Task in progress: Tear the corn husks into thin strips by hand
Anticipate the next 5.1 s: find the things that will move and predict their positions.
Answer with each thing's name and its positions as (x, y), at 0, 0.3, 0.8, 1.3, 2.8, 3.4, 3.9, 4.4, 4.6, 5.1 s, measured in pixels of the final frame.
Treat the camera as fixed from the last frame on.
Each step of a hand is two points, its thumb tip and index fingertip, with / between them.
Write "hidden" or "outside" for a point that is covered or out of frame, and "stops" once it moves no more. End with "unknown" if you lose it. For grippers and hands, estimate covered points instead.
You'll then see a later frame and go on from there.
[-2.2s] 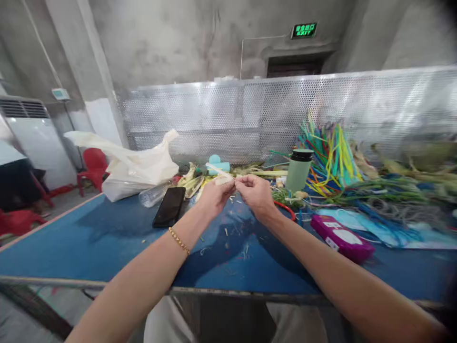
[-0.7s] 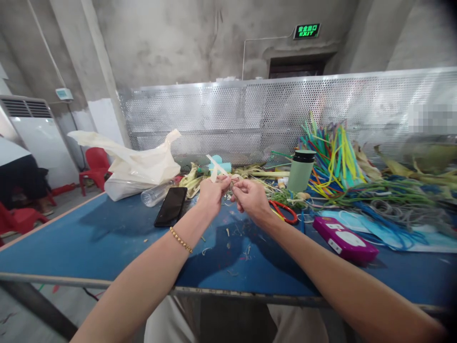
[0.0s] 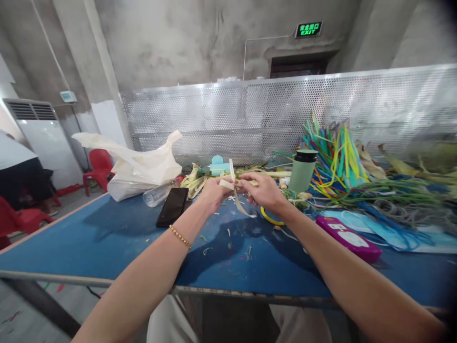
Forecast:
left hand: (239, 190)/(238, 184) (240, 193)/(240, 184) (239, 194)/(242, 183) (238, 192)/(240, 180) (236, 188)/(239, 194) (240, 189)/(243, 187) (244, 188)/(241, 186) unknown
right hand: (240, 180)/(237, 181) (237, 187)/(239, 194) (239, 189)/(237, 193) (240, 187)/(238, 189) (237, 184)/(241, 189) (239, 186)/(242, 187) (238, 188)/(241, 188) (236, 188)/(240, 186) (243, 182)/(243, 181) (230, 196)/(226, 198)

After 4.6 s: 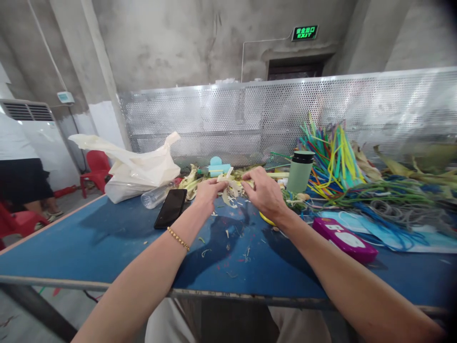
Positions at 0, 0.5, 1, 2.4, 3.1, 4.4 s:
left hand: (232, 184)/(230, 182) (234, 188)/(230, 185) (235, 184)/(232, 184) (245, 188)/(238, 190) (242, 190)/(236, 191) (239, 188)/(234, 192)
right hand: (242, 184)/(242, 182) (229, 197)/(225, 199) (238, 180)/(237, 186) (240, 181)/(243, 185) (240, 181)/(241, 186) (235, 184)/(240, 192)

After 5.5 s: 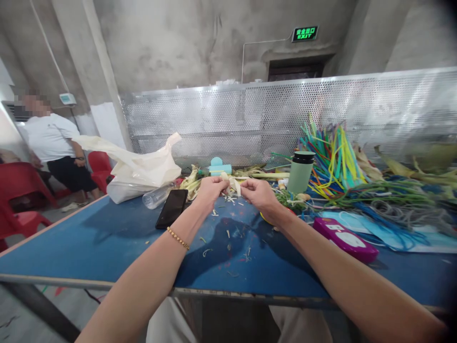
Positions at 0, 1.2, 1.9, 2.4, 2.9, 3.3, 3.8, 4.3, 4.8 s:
left hand: (232, 183)/(229, 188) (229, 187)/(229, 191) (236, 187)/(231, 194) (240, 191)/(233, 197) (244, 193)/(237, 199) (247, 190)/(242, 195) (243, 195)/(240, 197) (240, 196)/(231, 198) (237, 194)/(230, 196)
right hand: (235, 188)/(238, 193) (237, 185)/(231, 186) (241, 183)/(242, 190) (242, 183)/(243, 187) (243, 183)/(243, 185) (243, 184)/(243, 185) (243, 179)/(248, 193) (248, 191)/(252, 197) (258, 181)/(253, 183)

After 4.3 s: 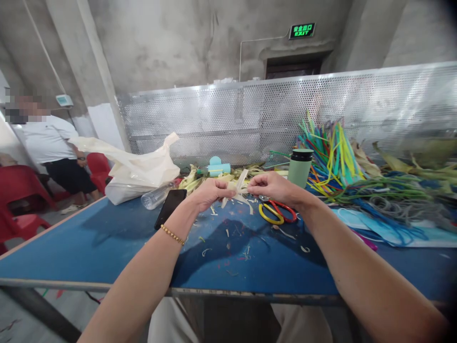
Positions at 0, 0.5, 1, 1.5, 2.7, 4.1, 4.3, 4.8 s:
pale corn husk strip: (239, 187) (234, 186) (238, 186) (237, 189) (236, 195) stops
left hand: (238, 195)/(230, 197) (236, 193)/(229, 195) (238, 194)/(232, 195) (240, 193)/(236, 194) (241, 204)/(236, 205) (240, 203)/(236, 204) stops
right hand: (247, 190)/(251, 195) (256, 179)/(251, 181) (246, 179)/(245, 183) (240, 185)/(240, 190) (237, 192)/(237, 196) (240, 193)/(240, 190) (237, 195)/(238, 190) (241, 189)/(243, 194)

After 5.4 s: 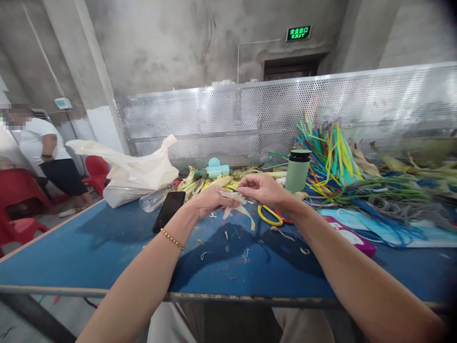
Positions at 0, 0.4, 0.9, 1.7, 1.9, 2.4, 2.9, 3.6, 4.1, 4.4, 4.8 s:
pale corn husk strip: (234, 197) (224, 179) (226, 180) (226, 179) (227, 180) (230, 178) (231, 177) (232, 176) (234, 180) stops
left hand: (240, 206)/(238, 204) (230, 180)/(226, 180) (235, 183)/(232, 183) (233, 181)/(229, 182) (234, 182)/(232, 185) (239, 185)/(237, 187) (237, 182)/(235, 186) (238, 181)/(238, 186) (239, 183)/(239, 189) (239, 184)/(237, 190) (235, 184)/(231, 188)
right hand: (238, 190)/(240, 193) (234, 187)/(243, 198) (235, 193)/(243, 203) (234, 188)/(244, 198) (233, 188)/(235, 197) (239, 190)/(238, 195) (236, 188)/(239, 200) (240, 180)/(239, 185) (241, 179)/(243, 189) (243, 177)/(244, 187) (242, 177)/(247, 185)

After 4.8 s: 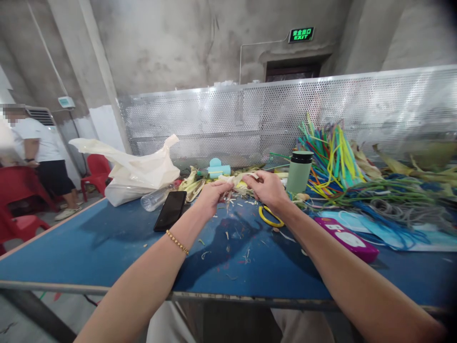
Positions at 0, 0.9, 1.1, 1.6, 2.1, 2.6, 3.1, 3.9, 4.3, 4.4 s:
pale corn husk strip: (234, 180) (230, 179) (231, 179) (232, 178) (233, 175) (234, 178) (241, 198) (241, 197) (242, 192) (242, 193)
left hand: (236, 184)/(233, 188) (234, 182)/(232, 186) (236, 182)/(234, 187) (236, 178)/(232, 186) (233, 177)/(230, 183) (234, 180)/(232, 187) (245, 201)/(239, 208) (244, 198)/(241, 203) (247, 197)/(242, 203) (248, 198)/(243, 203)
right hand: (244, 177)/(248, 186) (228, 192)/(233, 197) (229, 193)/(232, 197) (223, 198)/(226, 202) (224, 205)/(223, 207) (228, 194)/(232, 206) (239, 193)/(239, 196) (242, 189)/(242, 193) stops

